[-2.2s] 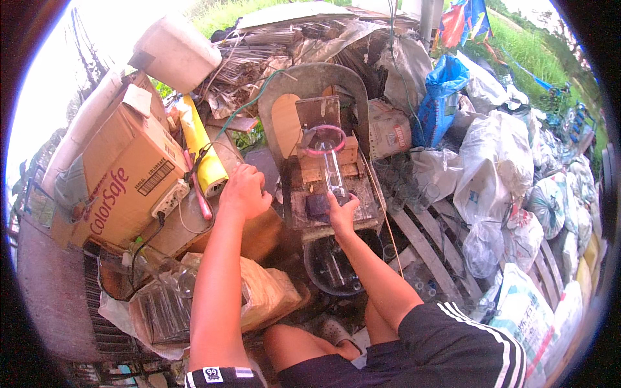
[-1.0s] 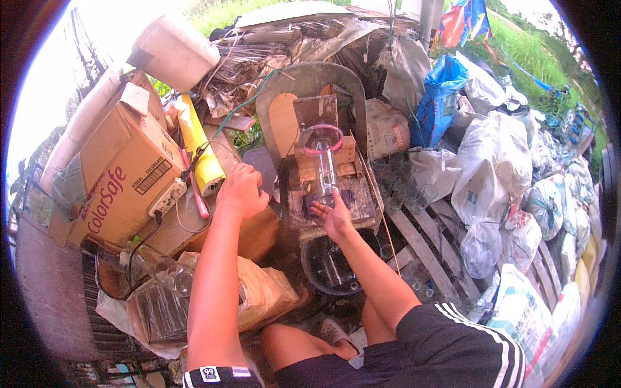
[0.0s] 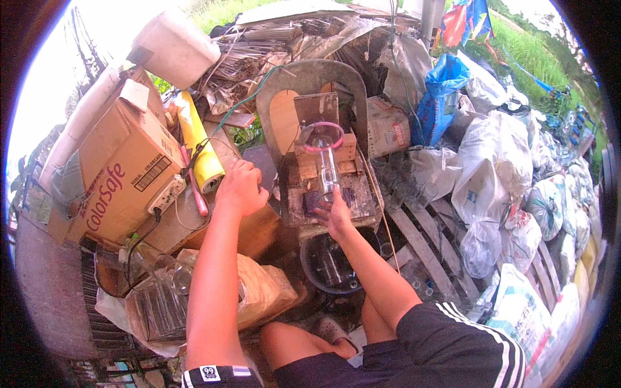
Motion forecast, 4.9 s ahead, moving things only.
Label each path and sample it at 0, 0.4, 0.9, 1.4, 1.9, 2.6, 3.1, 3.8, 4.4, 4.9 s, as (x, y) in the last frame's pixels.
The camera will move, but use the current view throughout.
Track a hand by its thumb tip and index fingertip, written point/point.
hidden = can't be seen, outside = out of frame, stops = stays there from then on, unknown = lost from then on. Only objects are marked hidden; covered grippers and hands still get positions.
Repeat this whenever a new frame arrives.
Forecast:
right hand: (335, 185)/(333, 193) (334, 186)/(323, 195) (339, 186)/(326, 193) (340, 182)/(329, 189) (337, 185)/(330, 192) (329, 186)/(345, 190) (334, 184)/(342, 189) (333, 186)/(332, 194) (339, 184)/(342, 194) (338, 185)/(334, 191)

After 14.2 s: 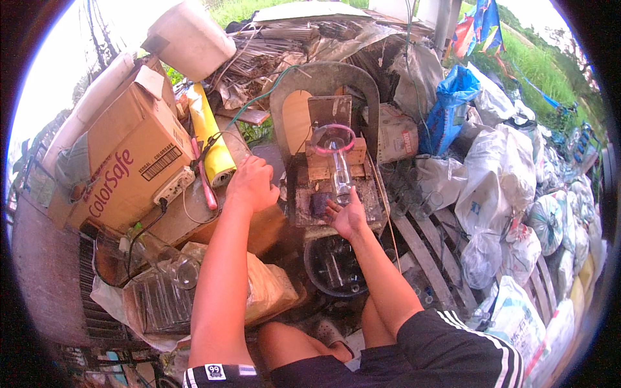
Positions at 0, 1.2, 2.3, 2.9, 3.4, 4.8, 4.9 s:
right hand: (350, 187)/(338, 195) (349, 186)/(347, 192) (348, 186)/(345, 194) (338, 188)/(356, 192) (350, 187)/(346, 195) (353, 187)/(343, 195) (349, 187)/(351, 195)

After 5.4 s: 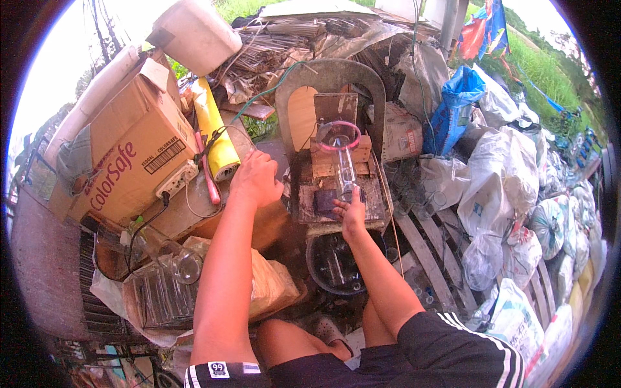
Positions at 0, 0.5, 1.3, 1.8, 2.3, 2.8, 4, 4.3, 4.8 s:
right hand: (355, 185)/(348, 194) (341, 187)/(357, 194) (344, 186)/(355, 194) (349, 187)/(338, 195) (341, 188)/(354, 197) (337, 189)/(359, 196) (352, 187)/(339, 197) stops

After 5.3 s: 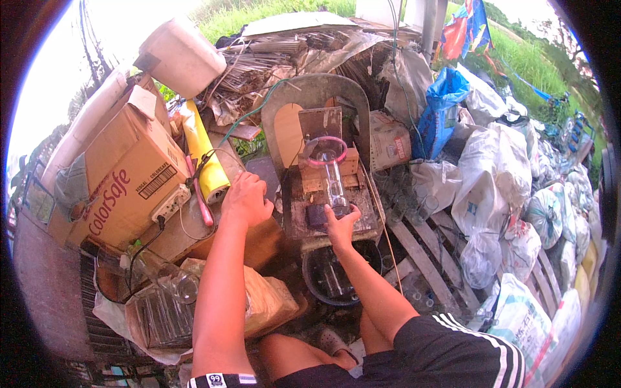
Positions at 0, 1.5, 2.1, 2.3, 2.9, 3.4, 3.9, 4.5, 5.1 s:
right hand: (328, 203)/(349, 205) (335, 198)/(349, 204) (328, 200)/(347, 204) (334, 200)/(342, 205) (329, 202)/(348, 205) (333, 199)/(344, 208) (339, 198)/(327, 206) (337, 198)/(343, 207) (333, 200)/(348, 206)

